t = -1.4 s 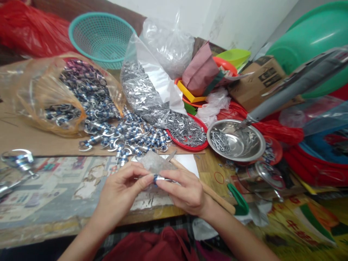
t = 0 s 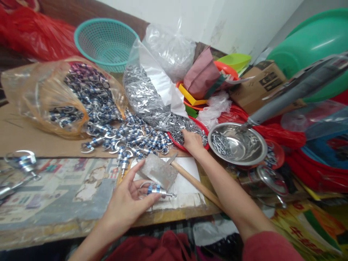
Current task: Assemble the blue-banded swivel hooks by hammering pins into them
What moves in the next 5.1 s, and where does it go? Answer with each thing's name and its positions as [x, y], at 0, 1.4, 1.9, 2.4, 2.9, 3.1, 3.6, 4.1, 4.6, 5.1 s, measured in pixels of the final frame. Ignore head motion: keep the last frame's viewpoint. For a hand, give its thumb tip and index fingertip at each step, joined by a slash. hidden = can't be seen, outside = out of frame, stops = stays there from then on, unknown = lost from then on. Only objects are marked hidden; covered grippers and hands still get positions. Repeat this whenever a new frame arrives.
wooden-handled hammer: [197, 184] [197, 184] [191, 175] [192, 190] [198, 181] stops
blue-banded swivel hook: [156, 190] [150, 185] [153, 184] [152, 184] [159, 188] [161, 193] [163, 188] [160, 190] [163, 186] [158, 189]
left hand: [161, 191]/[144, 162] [159, 190]/[140, 159] [160, 190]/[140, 159] [160, 190]/[142, 158] [154, 188]/[157, 186] [154, 188]/[159, 190] [158, 189]/[154, 169] [155, 189]/[151, 171] [157, 184]/[159, 183] [152, 186]/[155, 186]
right hand: [186, 140]/[182, 133] [171, 186]/[157, 182] [195, 185]/[189, 171] [188, 190]/[176, 173] [189, 144]/[184, 142] [189, 140]/[184, 139] [173, 169]/[168, 170] [190, 156]/[186, 158] [222, 147]/[218, 145] [190, 135]/[188, 135]

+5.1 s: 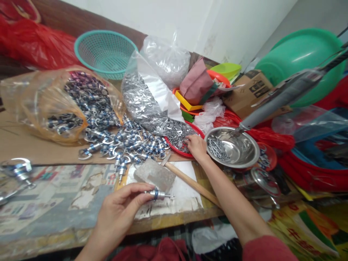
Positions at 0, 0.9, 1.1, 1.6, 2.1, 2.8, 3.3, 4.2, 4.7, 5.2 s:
wooden-handled hammer: [194, 185] [194, 185] [194, 185] [194, 185] [194, 185] [194, 185] [194, 185] [194, 185] [194, 185] [189, 178]
blue-banded swivel hook: [156, 194] [156, 194] [156, 194] [154, 193] [153, 190] [148, 189] [149, 190] [145, 191] [147, 191] [150, 191]
left hand: [150, 192]/[154, 191] [155, 196]/[157, 189] [152, 192]/[155, 189] [155, 199]/[151, 181] [157, 194]/[145, 177] [153, 193]/[141, 180] stops
right hand: [187, 140]/[185, 140] [166, 197]/[164, 195] [166, 208]/[160, 201] [161, 204]/[155, 199] [185, 144]/[184, 143] [182, 145]/[179, 140] [179, 149]/[178, 146] [154, 181]/[147, 178] [163, 176]/[159, 172] [192, 189]/[186, 173]

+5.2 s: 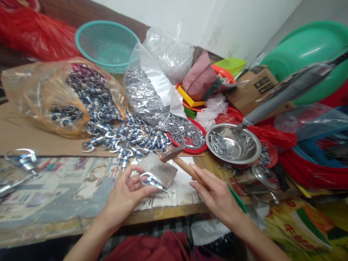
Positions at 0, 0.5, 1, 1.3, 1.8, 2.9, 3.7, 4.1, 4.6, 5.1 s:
wooden-handled hammer: [190, 171] [193, 192] [198, 184] stops
blue-banded swivel hook: [153, 181] [153, 183] [118, 180] [94, 178] [47, 174] stops
blue-banded swivel hook: [96, 141] [96, 141] [96, 141] [90, 142] [158, 175] [154, 176] [154, 181] stops
left hand: [157, 185]/[144, 172] [158, 187]/[145, 171] [86, 149]/[80, 145] [86, 145]/[85, 145] [152, 176]/[157, 173] [150, 173]/[150, 179] [154, 183]/[149, 167] [157, 180]/[147, 164] [155, 183]/[142, 161] [155, 183]/[150, 165]
right hand: [193, 183]/[188, 167] [194, 194]/[183, 179] [192, 152]/[189, 148] [184, 141]/[183, 141] [186, 141]/[182, 139] [166, 187]/[154, 182] [161, 186]/[155, 182] [189, 142]/[186, 139] [170, 160]/[166, 160] [162, 183]/[154, 183]

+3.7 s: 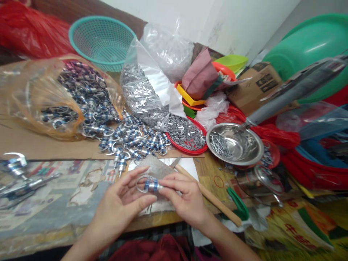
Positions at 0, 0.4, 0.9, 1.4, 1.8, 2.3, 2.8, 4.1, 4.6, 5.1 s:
wooden-handled hammer: [206, 193] [206, 193] [206, 193] [206, 193] [206, 193] [206, 193] [194, 184] [204, 193] stops
blue-banded swivel hook: [152, 186] [154, 189] [153, 189] [151, 189] [152, 189] [156, 192] [154, 191] [157, 189] [156, 188] [159, 190]
left hand: [152, 189]/[148, 171] [156, 185]/[146, 167] [154, 188]/[140, 164] [154, 188]/[148, 168] [154, 189]/[153, 176] [154, 189]/[156, 183] [154, 188]/[147, 166] [153, 188]/[154, 188] [155, 193]/[158, 184] [157, 191]/[158, 196]
right hand: [160, 191]/[153, 187] [190, 143]/[186, 140] [170, 163]/[165, 163] [161, 188]/[153, 188] [161, 195]/[153, 190] [179, 186]/[164, 180] [188, 184]/[183, 169] [187, 140]/[183, 134] [159, 189]/[157, 190] [174, 201]/[159, 196]

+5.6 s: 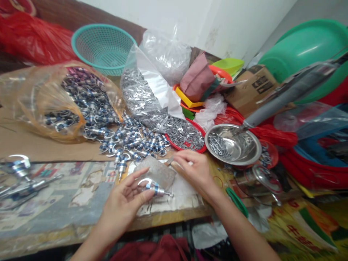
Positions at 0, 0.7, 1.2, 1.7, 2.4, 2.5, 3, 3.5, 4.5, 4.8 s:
wooden-handled hammer: [200, 193] [200, 193] [200, 193] [200, 193] [194, 186] [194, 185] [198, 198] [199, 183] [198, 192] [198, 192]
left hand: [156, 189]/[149, 170] [155, 189]/[142, 165] [155, 190]/[143, 164] [155, 190]/[144, 165] [155, 191]/[143, 165] [155, 190]/[143, 165] [156, 191]/[142, 164] [156, 191]/[151, 185] [155, 191]/[153, 172] [155, 192]/[157, 179]
right hand: [176, 157]/[172, 157] [164, 167]/[162, 167] [150, 185]/[145, 186] [151, 182]/[148, 180] [179, 172]/[178, 166] [184, 179]/[184, 170] [196, 201]/[181, 186] [189, 183]/[186, 170] [161, 185]/[153, 188] [162, 186]/[154, 187]

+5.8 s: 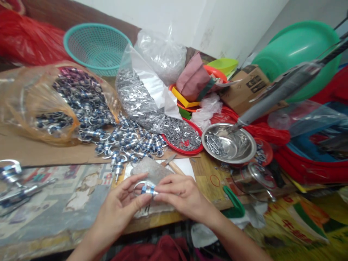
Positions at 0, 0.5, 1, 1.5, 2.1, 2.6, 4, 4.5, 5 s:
wooden-handled hammer: [182, 173] [182, 173] [182, 173] [182, 173] [182, 173] [182, 173] [190, 201] [195, 181] [199, 189]
left hand: [150, 191]/[147, 174] [150, 188]/[139, 168] [150, 189]/[139, 168] [149, 189]/[138, 169] [151, 187]/[140, 167] stops
right hand: [161, 184]/[156, 183] [186, 146]/[182, 144] [185, 146]/[183, 144] [186, 142]/[181, 139] [154, 177]/[151, 171] [151, 181]/[148, 184] [188, 201]/[175, 183] [187, 170]/[184, 165] [179, 142]/[177, 143]

